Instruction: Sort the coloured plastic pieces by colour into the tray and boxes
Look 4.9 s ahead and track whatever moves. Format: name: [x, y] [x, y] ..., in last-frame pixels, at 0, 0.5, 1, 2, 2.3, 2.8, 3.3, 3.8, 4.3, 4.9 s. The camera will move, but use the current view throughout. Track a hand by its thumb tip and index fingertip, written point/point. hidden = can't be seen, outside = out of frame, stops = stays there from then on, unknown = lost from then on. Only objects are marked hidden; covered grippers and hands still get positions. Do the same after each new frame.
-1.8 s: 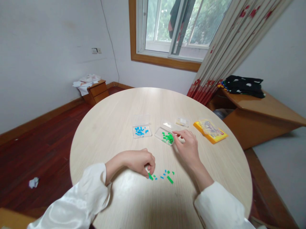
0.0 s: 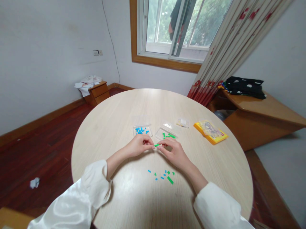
short green plastic strip: [156, 146] [174, 132] hidden hidden hidden hidden hidden hidden hidden hidden
small blue plastic piece: [149, 171] [149, 171] [149, 171] [149, 171] [149, 171] hidden hidden hidden [154, 154] [154, 154]
small blue plastic piece: [156, 179] [156, 179] [156, 179] [156, 179] [156, 179] [156, 179] [156, 167] [157, 157] stops
small blue plastic piece: [162, 177] [162, 177] [162, 177] [162, 177] [162, 177] [160, 162] stops
small blue plastic piece: [164, 174] [164, 174] [164, 174] [164, 175] [159, 160] [160, 159] stops
small green plastic piece: [169, 172] [169, 172] [169, 172] [169, 172] [169, 172] [169, 172] [169, 172] [168, 170] [162, 166] [162, 166]
small green plastic piece: [174, 173] [174, 173] [174, 173] [174, 173] [174, 173] [174, 173] [174, 173] [174, 173] [173, 173] [164, 170]
left hand: [155, 148]/[153, 149] [154, 145]/[153, 148] [155, 147]/[153, 150] [154, 159]/[146, 157] [150, 175]/[145, 166] [155, 162]/[144, 156] [158, 181]/[149, 170] [155, 158]/[148, 159] [155, 157]/[145, 153] [157, 160]/[145, 155]
right hand: [157, 146]/[157, 148] [175, 133]/[174, 134] [166, 152]/[164, 152] [163, 177]/[168, 170] [160, 163]/[166, 161] [161, 169]/[168, 165] [162, 155]/[169, 155] [167, 171]/[174, 164] [169, 170]/[177, 163] [167, 177]/[176, 166]

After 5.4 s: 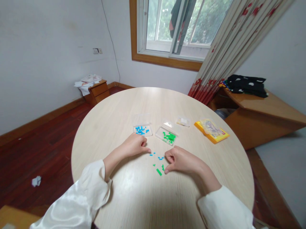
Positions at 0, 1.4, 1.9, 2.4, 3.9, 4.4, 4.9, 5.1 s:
long green plastic strip: [159, 172] [155, 164] [154, 170] stops
small green plastic piece: [164, 169] hidden hidden [156, 164] stops
left hand: [150, 152]/[141, 149] [160, 171]/[158, 167] [159, 164]/[156, 166] [142, 130]/[141, 133] [143, 134]/[145, 134] [142, 137]/[144, 138] stops
right hand: [164, 173]/[174, 164] [160, 146]/[173, 152] [161, 144]/[173, 151] [160, 147]/[172, 153] [159, 148]/[171, 154] stops

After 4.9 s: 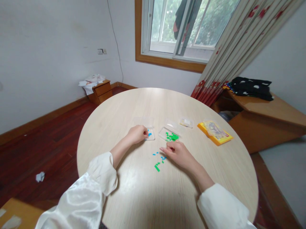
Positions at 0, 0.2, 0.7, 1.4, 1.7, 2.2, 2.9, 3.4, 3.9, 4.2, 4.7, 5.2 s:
long green plastic strip: [157, 168] [157, 168] [157, 168] [157, 168] [157, 168] [157, 168] [157, 168] [157, 166] [158, 166] [155, 152] [154, 158] [155, 162]
left hand: [146, 137]/[147, 138] [146, 136]/[147, 138] [149, 133]/[150, 135] [164, 142]/[159, 145] [161, 136]/[154, 142] [159, 139]/[153, 145] [153, 152]/[152, 155] [156, 167]/[159, 168] [157, 167]/[159, 171] [154, 154]/[156, 157] [153, 160]/[156, 162] [154, 147]/[156, 150]
right hand: [161, 148]/[173, 154] [161, 148]/[173, 154] [163, 146]/[173, 153] [162, 143]/[160, 143] [176, 135]/[175, 135] [173, 138]/[170, 139] [168, 156]/[166, 158] [167, 148]/[167, 151] [166, 139]/[165, 140] [164, 143]/[163, 145] [159, 150]/[159, 153] [162, 156]/[160, 158]

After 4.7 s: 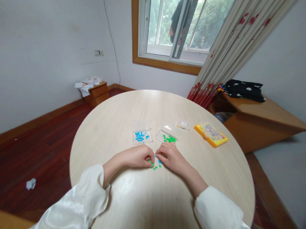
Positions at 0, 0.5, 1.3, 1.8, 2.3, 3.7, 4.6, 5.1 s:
long green plastic strip: [151, 163] [152, 167] [152, 167] [152, 167] [154, 167] [159, 163] [169, 140] hidden
left hand: [149, 165]/[153, 167] [151, 152]/[152, 154] [151, 156]/[154, 158] [151, 162]/[156, 165] [146, 158]/[147, 161] [149, 149]/[145, 154] [144, 156]/[145, 160] [143, 134]/[144, 136]
right hand: [156, 155]/[156, 157] [158, 161]/[157, 163] [162, 162]/[158, 167] [160, 168]/[154, 169] [156, 172]/[151, 174] [161, 164]/[159, 163] [177, 136]/[176, 134] [174, 140]/[170, 139]

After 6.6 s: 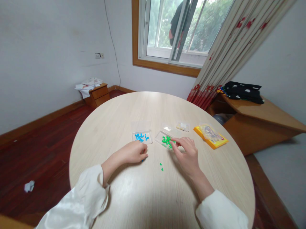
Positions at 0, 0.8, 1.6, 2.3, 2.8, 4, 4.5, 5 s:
left hand: [146, 155]/[143, 158] [141, 135]/[141, 136] [144, 140]/[145, 142] [143, 159]/[143, 160] [142, 156]/[144, 160] [147, 156]/[140, 156] [142, 161]/[143, 163] [142, 135]/[143, 136]
right hand: [172, 142]/[169, 142] [170, 145]/[167, 146] [163, 162]/[161, 165] [177, 139]/[175, 135] [162, 163]/[160, 163] [177, 138]/[175, 135] stops

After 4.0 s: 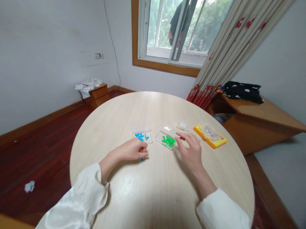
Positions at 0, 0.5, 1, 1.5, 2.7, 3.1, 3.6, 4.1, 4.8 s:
left hand: [147, 155]/[139, 155] [141, 160]/[143, 162] [141, 134]/[143, 136] [146, 144]/[144, 147] [140, 134]/[141, 124] [144, 139]/[137, 114] [141, 143]/[143, 121] [138, 139]/[140, 121] [137, 139]/[141, 131]
right hand: [177, 138]/[175, 135] [177, 138]/[175, 136] [176, 138]/[174, 136] [174, 139]/[172, 136] [175, 139]/[171, 136] [174, 138]/[173, 133] [168, 145]/[175, 126] [170, 144]/[167, 134] [170, 145]/[164, 139]

